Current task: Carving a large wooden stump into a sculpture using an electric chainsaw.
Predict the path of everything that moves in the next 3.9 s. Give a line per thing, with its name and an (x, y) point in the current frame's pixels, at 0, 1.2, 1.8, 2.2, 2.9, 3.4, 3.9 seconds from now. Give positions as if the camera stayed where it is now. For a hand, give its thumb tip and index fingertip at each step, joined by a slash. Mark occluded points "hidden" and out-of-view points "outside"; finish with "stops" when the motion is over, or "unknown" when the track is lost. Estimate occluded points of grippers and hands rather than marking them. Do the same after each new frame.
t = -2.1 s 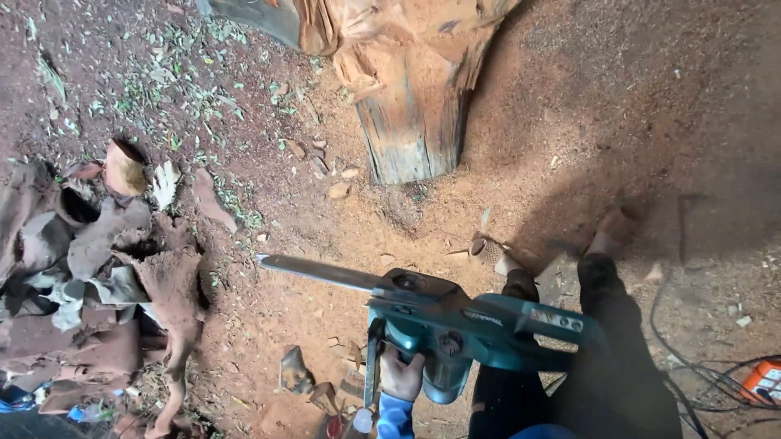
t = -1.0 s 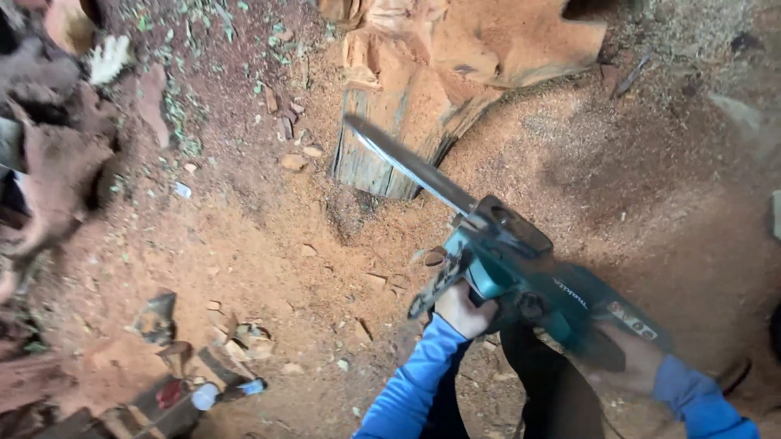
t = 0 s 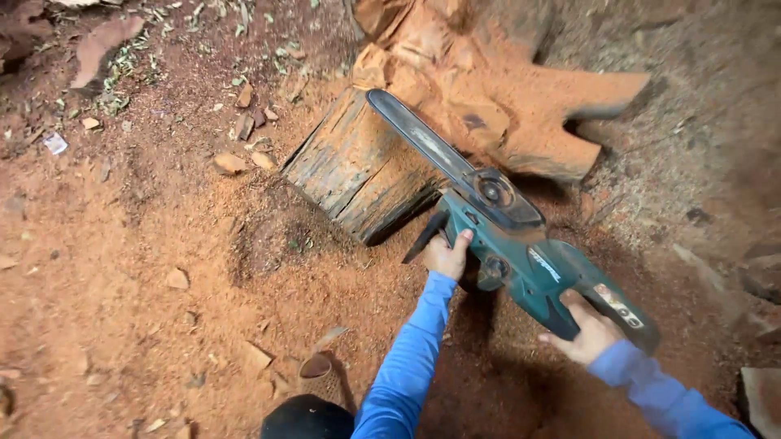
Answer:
teal electric chainsaw: (512, 241) (510, 251) (499, 250) (503, 252) (491, 247) stops
left hand: (470, 231)/(455, 255) (474, 232)/(456, 244) (462, 232)/(445, 243) (459, 233)/(448, 244) (448, 227)/(438, 236) stops
right hand: (543, 336)/(564, 300) (538, 344)/(554, 332) (519, 341)/(535, 327) (526, 349)/(542, 320) (512, 343)/(527, 317) (520, 344)/(536, 319) (521, 343)/(540, 314)

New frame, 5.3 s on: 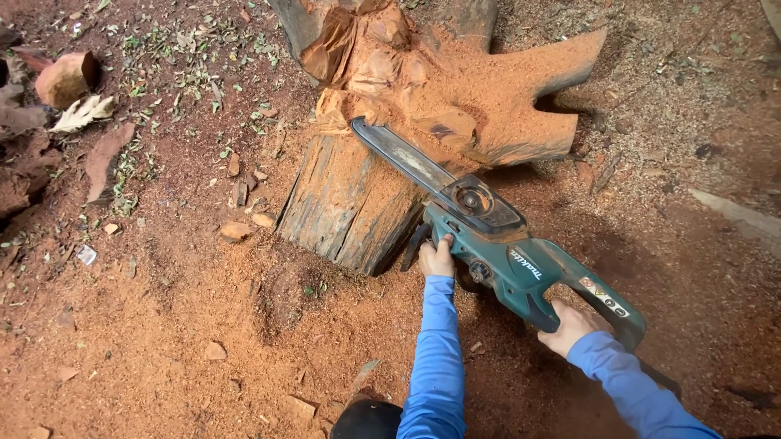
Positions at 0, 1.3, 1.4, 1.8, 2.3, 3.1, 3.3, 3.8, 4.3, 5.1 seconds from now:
right hand: (539, 335)/(554, 297) (541, 333)/(555, 297) (541, 333)/(556, 298) (542, 333)/(556, 300) (540, 327)/(555, 317) (536, 327)/(552, 319) (536, 327)/(553, 320) (535, 327)/(552, 319) (529, 324)/(545, 317) (529, 325)/(545, 316)

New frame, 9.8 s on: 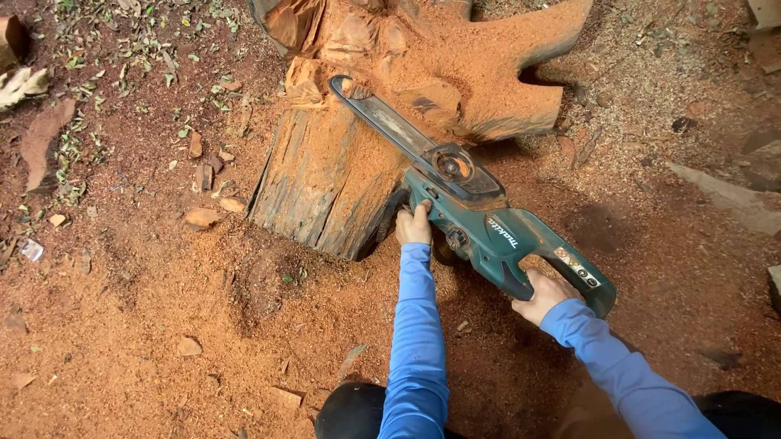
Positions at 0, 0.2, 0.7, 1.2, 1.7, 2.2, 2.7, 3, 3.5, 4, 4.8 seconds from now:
teal electric chainsaw: (471, 211) (470, 209) (471, 210) (463, 220) (452, 221) (456, 222) (463, 223) stops
left hand: (430, 201)/(418, 215) (431, 200)/(418, 213) (430, 199)/(418, 212) (418, 205)/(406, 221) (411, 205)/(405, 228) (413, 206)/(410, 225) stops
right hand: (512, 294)/(528, 286) (512, 293)/(529, 288) (511, 293)/(528, 285) (488, 304)/(516, 306) (473, 306)/(505, 286) (481, 306)/(504, 282) (486, 307)/(513, 308) (486, 307)/(514, 306) (486, 309)/(515, 303) (484, 308)/(516, 293) (484, 307)/(515, 295)

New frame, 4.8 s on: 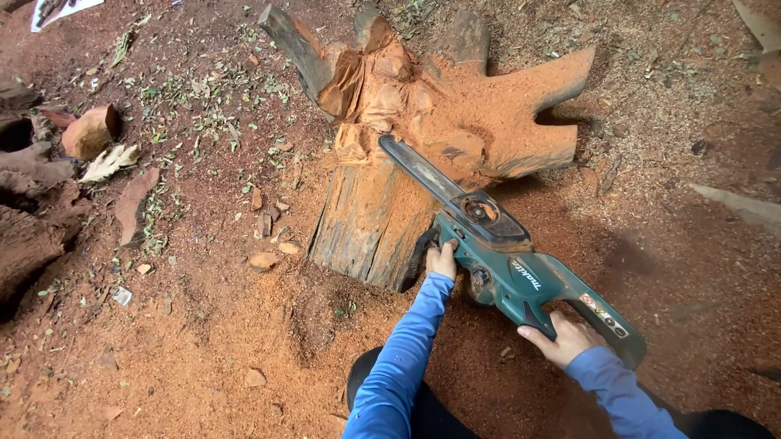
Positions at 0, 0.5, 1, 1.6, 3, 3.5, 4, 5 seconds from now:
right hand: (522, 328)/(552, 316) (524, 330)/(553, 331) (520, 328)/(550, 333) (518, 324)/(549, 327) (514, 322)/(544, 320) (513, 322)/(544, 316) (513, 324)/(544, 327) (515, 320)/(541, 316)

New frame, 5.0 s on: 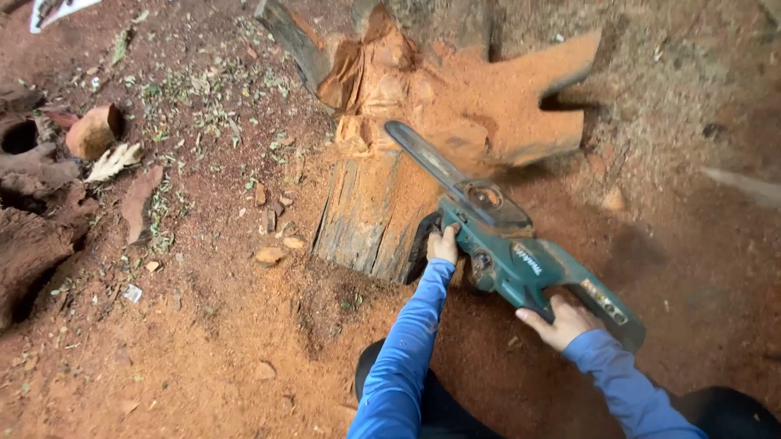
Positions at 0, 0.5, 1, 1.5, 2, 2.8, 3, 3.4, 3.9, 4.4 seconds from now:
teal electric chainsaw: (498, 238) (526, 269) (529, 286) (526, 297) (523, 309) (540, 314) (543, 314) (552, 317) stops
left hand: (460, 225)/(448, 236) (501, 257)/(478, 284) (496, 271)/(490, 279) (497, 282)/(484, 288) (493, 293)/(478, 299) (509, 288)/(484, 297) (511, 288)/(488, 297) (520, 289)/(497, 296) stops
right hand: (522, 309)/(549, 304) (563, 367)/(586, 342) (564, 395)/(590, 370) (552, 388)/(573, 367) (535, 408)/(562, 393) (552, 402)/(576, 400) (555, 403)/(581, 398) (564, 405)/(593, 401) (570, 408)/(596, 412) (570, 414)/(596, 414)

